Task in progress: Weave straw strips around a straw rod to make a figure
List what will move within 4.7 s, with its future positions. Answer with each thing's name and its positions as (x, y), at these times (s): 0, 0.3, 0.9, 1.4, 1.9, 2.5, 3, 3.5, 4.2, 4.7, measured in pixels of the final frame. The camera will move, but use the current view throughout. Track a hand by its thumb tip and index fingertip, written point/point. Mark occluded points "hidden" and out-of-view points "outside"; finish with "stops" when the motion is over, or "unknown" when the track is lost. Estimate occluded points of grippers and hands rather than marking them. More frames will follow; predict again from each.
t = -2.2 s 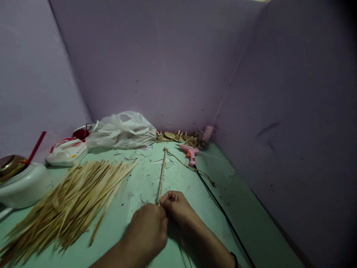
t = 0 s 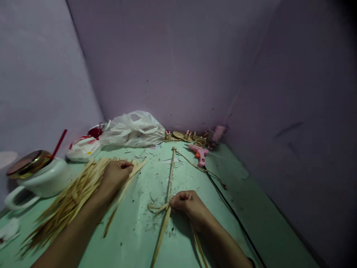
flat pale straw strip: (125, 184) (123, 182) (130, 200) (142, 220) (144, 226) (175, 242) (189, 244) (194, 235) hidden hidden
left hand: (132, 169)/(134, 168) (132, 173)/(132, 174) (151, 187)/(147, 186) (158, 209)/(157, 213) (168, 205)/(163, 210) (172, 205)/(168, 206) (172, 206)/(165, 206) (172, 207)/(169, 210) (171, 209)/(173, 213) (170, 208)/(169, 211)
right hand: (170, 203)/(170, 206) (169, 203)/(171, 206) (170, 203)/(171, 206) (170, 202)/(171, 205) (170, 203)/(171, 205) (173, 203)/(174, 203) (174, 205)/(173, 205) (174, 205)/(172, 206) (178, 213)/(175, 217) (176, 205)/(173, 209)

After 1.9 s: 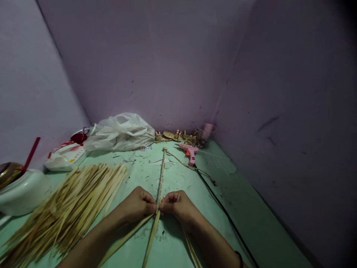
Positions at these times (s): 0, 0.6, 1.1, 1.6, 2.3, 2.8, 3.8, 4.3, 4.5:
flat pale straw strip: (128, 235) (161, 248) (176, 248) (182, 238) hidden hidden hidden hidden hidden
left hand: (157, 209)/(152, 215) (161, 209)/(157, 210) (161, 210)/(154, 210) (161, 210)/(158, 213) (161, 212)/(162, 217) (159, 212)/(158, 216) (158, 214)/(159, 221) (158, 226)/(160, 229) (161, 230)/(162, 233)
right hand: (159, 207)/(161, 208) (163, 206)/(163, 206) (163, 208)/(163, 208) (164, 208)/(163, 209) (167, 216)/(165, 221) (165, 208)/(162, 213) (155, 206)/(160, 214) stops

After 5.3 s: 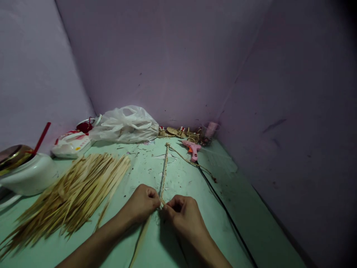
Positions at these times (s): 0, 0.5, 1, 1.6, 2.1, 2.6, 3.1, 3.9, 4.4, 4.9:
left hand: (159, 202)/(157, 208) (160, 204)/(158, 208) (161, 203)/(159, 207) (160, 202)/(158, 205) (156, 204)/(158, 209) (157, 204)/(156, 208) (154, 206)/(156, 213) (163, 208)/(159, 213) stops
right hand: (165, 206)/(166, 212) (176, 227)/(179, 235) (177, 231)/(178, 236) (162, 205)/(163, 203) (161, 208)/(161, 214) unknown

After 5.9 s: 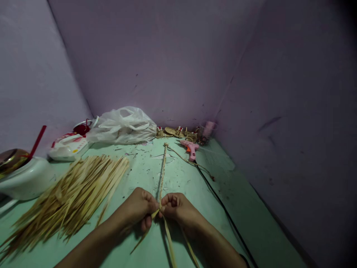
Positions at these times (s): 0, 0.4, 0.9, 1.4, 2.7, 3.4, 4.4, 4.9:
flat pale straw strip: hidden hidden hidden hidden (117, 219) (130, 240) (136, 243) (165, 244)
left hand: (161, 206)/(160, 216) (162, 210)/(158, 216) (158, 212)/(157, 218) (158, 214)/(161, 220) (132, 203)/(131, 209) (149, 214)/(140, 217) (149, 216)/(147, 222) (159, 215)/(154, 220)
right hand: (157, 210)/(161, 206) (158, 212)/(161, 208) (162, 226)/(162, 234) (158, 208)/(161, 216) (158, 210)/(160, 216) (158, 210)/(160, 216) (158, 210)/(159, 217) (158, 211)/(161, 214)

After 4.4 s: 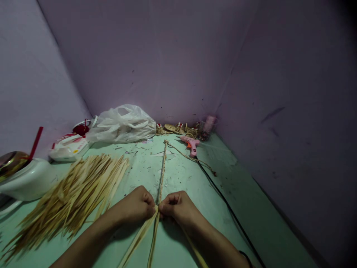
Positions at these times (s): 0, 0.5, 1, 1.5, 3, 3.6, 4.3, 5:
braided straw rod with loose ends: (161, 188) (161, 189) (161, 190) (163, 189) (161, 189) (161, 186) (160, 199) (155, 200)
flat pale straw strip: (138, 240) (167, 240) (192, 240) (191, 240) hidden hidden hidden hidden
left hand: (151, 213)/(149, 218) (161, 211)/(155, 216) (166, 210)/(157, 214) (161, 210)/(159, 216) (157, 213)/(154, 221) (163, 203)/(159, 219) (157, 222)/(154, 227) (153, 225)/(151, 226)
right hand: (159, 207)/(161, 213) (160, 208)/(163, 210) (160, 208)/(163, 211) (164, 210)/(163, 210) (162, 211)/(163, 212) (160, 211)/(163, 213) (165, 219)/(163, 221) (165, 203)/(162, 210)

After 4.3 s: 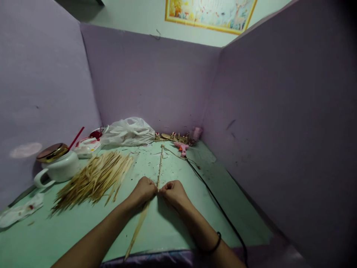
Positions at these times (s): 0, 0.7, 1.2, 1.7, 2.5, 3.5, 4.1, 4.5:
left hand: (156, 192)/(154, 194) (154, 189)/(152, 190) (151, 189)/(150, 194) (155, 195)/(156, 199) (153, 191)/(151, 194) (157, 190)/(153, 192) (154, 193)/(151, 202) (157, 201)/(155, 208)
right hand: (161, 192)/(160, 195) (162, 177)/(160, 182) (157, 190)/(157, 190) (156, 191)/(156, 186) (157, 192)/(157, 190) (155, 189)/(157, 191) (156, 191)/(158, 191) (156, 192)/(157, 191)

